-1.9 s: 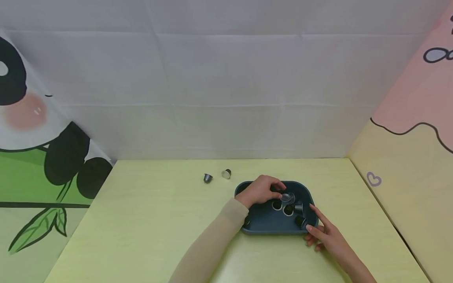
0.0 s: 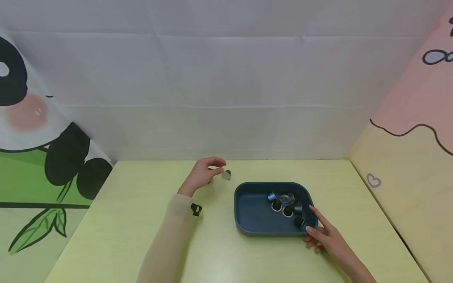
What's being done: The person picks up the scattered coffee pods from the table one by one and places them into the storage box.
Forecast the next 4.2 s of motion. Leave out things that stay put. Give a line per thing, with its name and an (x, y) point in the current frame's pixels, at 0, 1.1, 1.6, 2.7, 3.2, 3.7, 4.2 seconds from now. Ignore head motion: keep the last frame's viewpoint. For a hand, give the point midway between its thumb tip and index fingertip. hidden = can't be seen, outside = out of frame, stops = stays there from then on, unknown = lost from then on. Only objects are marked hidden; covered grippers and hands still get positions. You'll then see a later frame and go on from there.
silver-blue coffee pod: hidden (206, 182) (206, 182) (210, 179) (222, 176) (244, 177) (275, 185)
left hand: (219, 166) (204, 182) (203, 183) (206, 179) (219, 176) (240, 178) (270, 186)

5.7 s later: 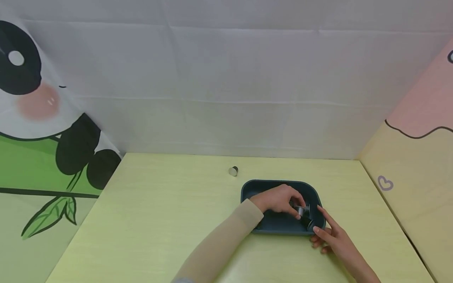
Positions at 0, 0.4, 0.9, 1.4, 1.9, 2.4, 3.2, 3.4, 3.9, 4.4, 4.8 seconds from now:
silver-blue coffee pod: (300, 211) (299, 213) (295, 223) stops
left hand: (295, 213) (294, 214) (296, 211) (297, 207) (289, 192) (262, 170) (235, 168) (233, 171) (230, 174) stops

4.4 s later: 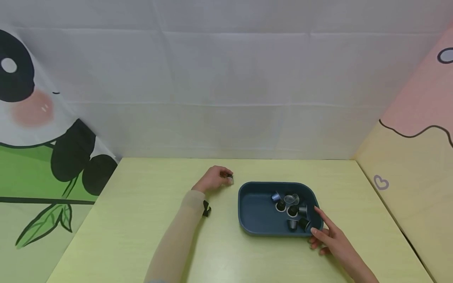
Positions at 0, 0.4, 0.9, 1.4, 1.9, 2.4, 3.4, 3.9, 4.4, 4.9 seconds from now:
dark coffee pod with silver lid: (229, 179) (230, 179) (233, 174) (241, 175) (255, 172) (276, 174) (289, 204) (285, 209) stops
left hand: (226, 178) (226, 177) (229, 174) (237, 173) (251, 172) (271, 173) (286, 203) (282, 209) stops

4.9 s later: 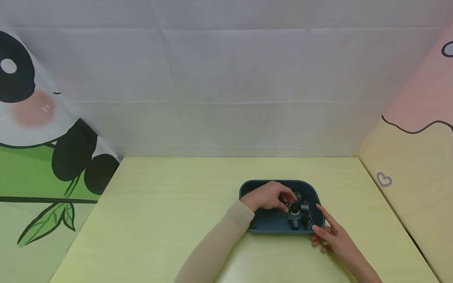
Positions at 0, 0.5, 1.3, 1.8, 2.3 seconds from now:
left hand: (285, 205) (291, 198) (290, 188) (265, 189) (227, 194)

